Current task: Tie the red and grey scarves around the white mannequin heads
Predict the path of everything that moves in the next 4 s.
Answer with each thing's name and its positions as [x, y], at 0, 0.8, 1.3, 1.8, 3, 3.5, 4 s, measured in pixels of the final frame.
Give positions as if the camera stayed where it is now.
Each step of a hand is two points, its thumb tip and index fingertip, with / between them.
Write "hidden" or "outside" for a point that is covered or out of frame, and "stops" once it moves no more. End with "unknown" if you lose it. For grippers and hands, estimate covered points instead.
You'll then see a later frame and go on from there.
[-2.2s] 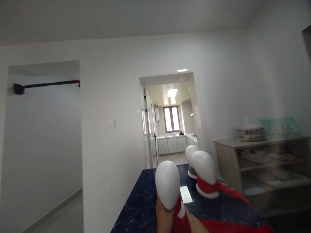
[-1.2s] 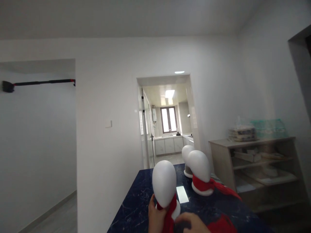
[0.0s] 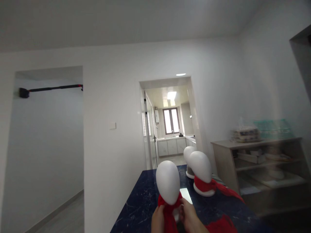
white mannequin head: [168, 186] [176, 192] [176, 191] [174, 190] [141, 170] stops
red scarf: [170, 214] [163, 206] [177, 214] hidden [173, 202] [174, 205] [175, 208]
left hand: [164, 204]/[166, 206] [152, 196]/[151, 184] [181, 220]/[170, 194] [181, 206]/[170, 196] [145, 177]/[137, 172] unknown
right hand: [176, 196]/[177, 202] [190, 191]/[189, 193] [191, 204]/[187, 205] unknown

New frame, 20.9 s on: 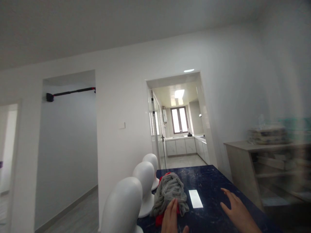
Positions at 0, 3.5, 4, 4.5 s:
white mannequin head: [121, 208] [121, 208] [121, 208] [192, 183]
right hand: [223, 201]/[221, 190] [224, 203]/[222, 204] [226, 205]/[223, 203] [230, 204]/[227, 202]

